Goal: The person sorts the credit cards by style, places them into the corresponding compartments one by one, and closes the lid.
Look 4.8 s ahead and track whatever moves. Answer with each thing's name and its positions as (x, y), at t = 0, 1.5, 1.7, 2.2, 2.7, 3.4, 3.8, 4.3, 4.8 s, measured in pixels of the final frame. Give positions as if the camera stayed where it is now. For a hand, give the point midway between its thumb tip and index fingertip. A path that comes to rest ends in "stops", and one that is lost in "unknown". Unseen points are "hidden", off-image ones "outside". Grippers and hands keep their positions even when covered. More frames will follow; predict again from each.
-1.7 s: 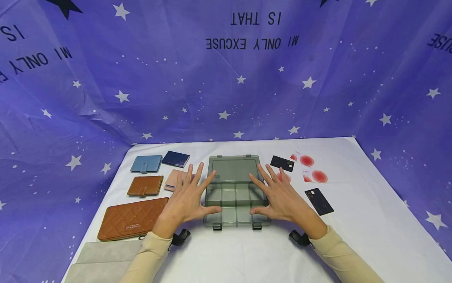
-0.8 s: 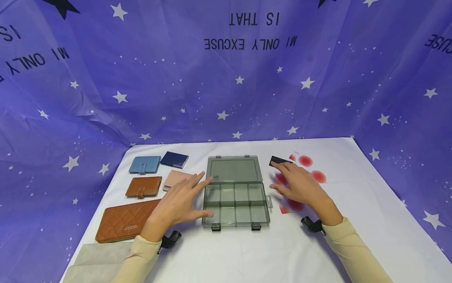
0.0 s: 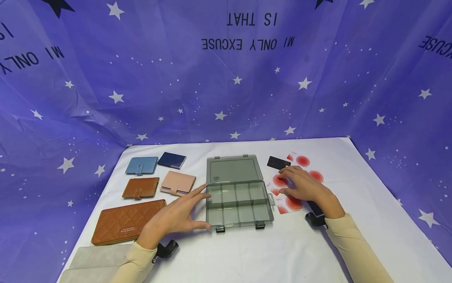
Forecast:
red and white card: (277, 182) (272, 172) (249, 178) (227, 195) (222, 194) stops
red and white card: (289, 204) (289, 204) (289, 204) (289, 204) (289, 204) (289, 204) (289, 204) (290, 204) (280, 176)
right hand: (280, 185) (280, 170) (257, 176) (234, 191) (230, 194) (260, 188) (292, 204) (298, 201) (289, 176)

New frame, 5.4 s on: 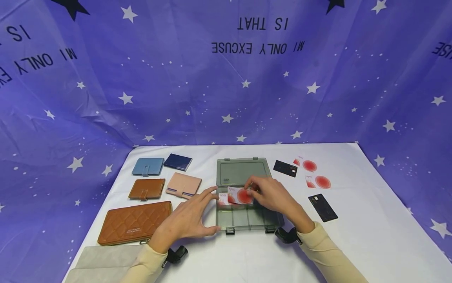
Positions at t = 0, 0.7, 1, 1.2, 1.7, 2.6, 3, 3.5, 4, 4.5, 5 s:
red and white card: (241, 196) (231, 199) (231, 199) (231, 199) (231, 199) (231, 199) (231, 199) (231, 199) (231, 199) hidden hidden
red and white card: (319, 182) (319, 182) (319, 182) (319, 182) (319, 182) (319, 182) (321, 181) (286, 174) (246, 192) (232, 198) (231, 198)
right hand: (246, 193) (237, 198) (242, 194) (261, 182) (307, 176) (325, 187) (327, 181) (295, 172) (251, 188) (240, 195) (237, 196)

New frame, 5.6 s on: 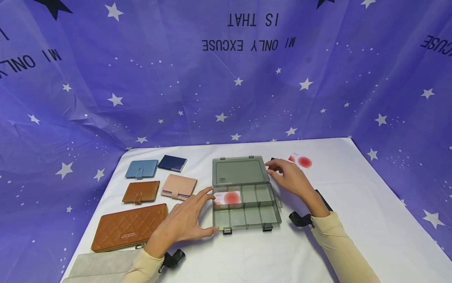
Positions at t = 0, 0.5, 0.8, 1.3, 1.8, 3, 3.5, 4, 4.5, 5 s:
red and white card: (300, 160) (299, 160) (299, 163) (298, 163) (277, 165) (229, 197) stops
black credit card: (275, 163) (275, 163) (275, 163) (275, 163) (275, 163) (275, 163) (275, 163) (279, 166) (278, 169) (281, 170)
right hand: (266, 169) (302, 160) (305, 164) (305, 161) (285, 163) (236, 196) (245, 186) (278, 167) (283, 169) (285, 173)

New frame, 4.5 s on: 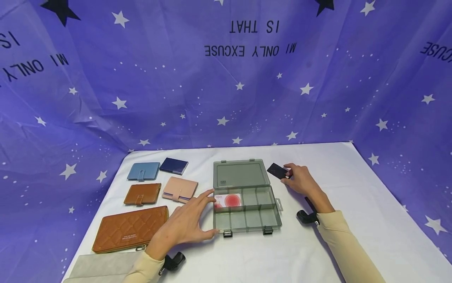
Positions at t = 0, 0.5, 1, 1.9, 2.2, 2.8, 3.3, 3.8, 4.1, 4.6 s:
black credit card: (279, 172) (281, 173) (279, 170) (230, 213) (230, 218) (229, 220) stops
right hand: (283, 172) (285, 177) (285, 168) (236, 207) (236, 216) (242, 216) (304, 201) (325, 211) (324, 211) (321, 209)

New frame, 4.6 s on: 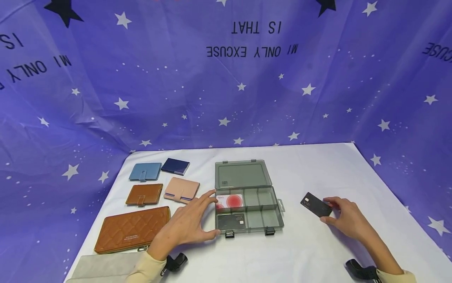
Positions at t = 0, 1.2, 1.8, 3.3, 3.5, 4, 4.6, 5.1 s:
translucent gray compartment box: (246, 197) (244, 197) (245, 197) (245, 193) (246, 195) (247, 209) stops
black credit card: (316, 205) (241, 214) (231, 222) (230, 222) (230, 222) hidden hidden hidden
left hand: (217, 217) (217, 218) (217, 218) (210, 166) (211, 165) (228, 224) stops
right hand: (323, 210) (249, 207) (238, 218) (273, 161) (273, 165) (271, 220) (267, 226) (264, 230)

